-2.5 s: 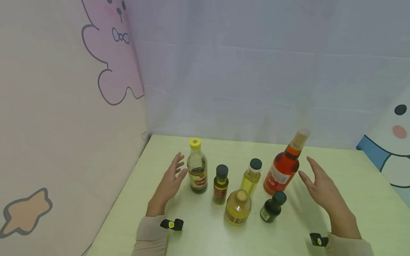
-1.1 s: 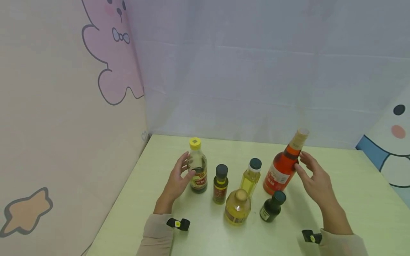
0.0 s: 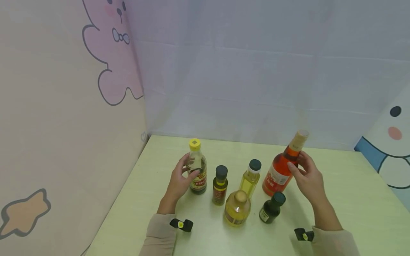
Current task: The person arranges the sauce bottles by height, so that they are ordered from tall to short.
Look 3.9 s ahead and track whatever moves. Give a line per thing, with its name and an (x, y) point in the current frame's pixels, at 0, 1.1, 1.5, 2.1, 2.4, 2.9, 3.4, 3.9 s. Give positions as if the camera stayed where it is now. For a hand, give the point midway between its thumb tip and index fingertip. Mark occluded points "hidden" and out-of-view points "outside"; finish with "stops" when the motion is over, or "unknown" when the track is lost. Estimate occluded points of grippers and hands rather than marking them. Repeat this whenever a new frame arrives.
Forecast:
tall red sauce bottle: (283, 169) (283, 168) (283, 167) (283, 167) (283, 167) (283, 166) (281, 164) (278, 162)
right hand: (293, 156) (288, 157) (288, 155) (291, 154) (291, 155) (292, 153) (290, 150) (285, 148)

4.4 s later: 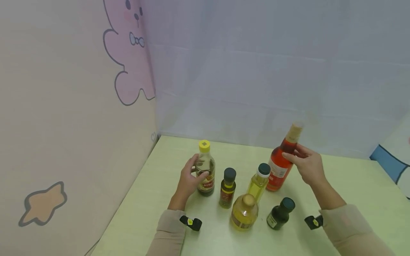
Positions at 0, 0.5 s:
tall red sauce bottle: (282, 162) (276, 155)
right hand: (287, 147) (280, 140)

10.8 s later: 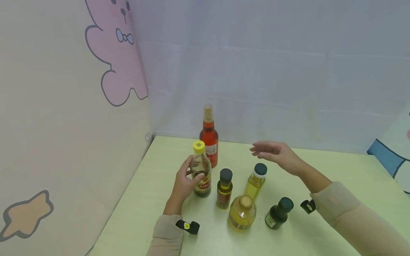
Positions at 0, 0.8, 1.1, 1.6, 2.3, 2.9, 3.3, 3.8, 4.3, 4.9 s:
yellow-capped vinegar bottle: (201, 171) (201, 171) (201, 171) (201, 172) (201, 171) (201, 172) (202, 172) (203, 172) (206, 170) (213, 164)
left hand: (199, 163) (199, 164) (199, 164) (199, 163) (199, 164) (200, 164) (200, 165) (201, 164) (203, 162) (212, 156)
right hand: (256, 150) (260, 162) (260, 168) (260, 172) (257, 178) stops

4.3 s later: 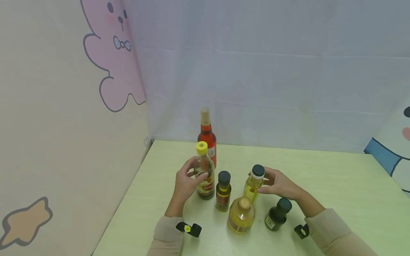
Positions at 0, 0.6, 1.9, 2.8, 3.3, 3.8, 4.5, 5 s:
yellow-capped vinegar bottle: (204, 173) (212, 166) (227, 156) (232, 151) (230, 149) stops
left hand: (202, 164) (210, 159) (226, 150) (232, 144) (231, 142) (231, 140) (229, 140) (225, 142)

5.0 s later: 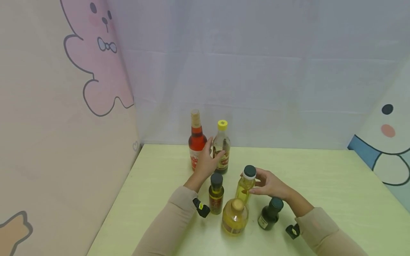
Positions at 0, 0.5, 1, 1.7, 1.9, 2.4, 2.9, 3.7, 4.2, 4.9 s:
slim yellow oil bottle with dark green cap: (245, 186) (246, 187) (246, 186) (245, 186) (245, 186) (246, 187) (245, 185) (244, 179) (243, 170) (242, 159)
left hand: (217, 144) (215, 149) (213, 156) (211, 167) (210, 170) (209, 178) (211, 186) (215, 190) stops
right hand: (245, 182) (245, 182) (245, 182) (245, 182) (245, 182) (245, 182) (246, 182) (245, 173) (243, 162) (242, 152)

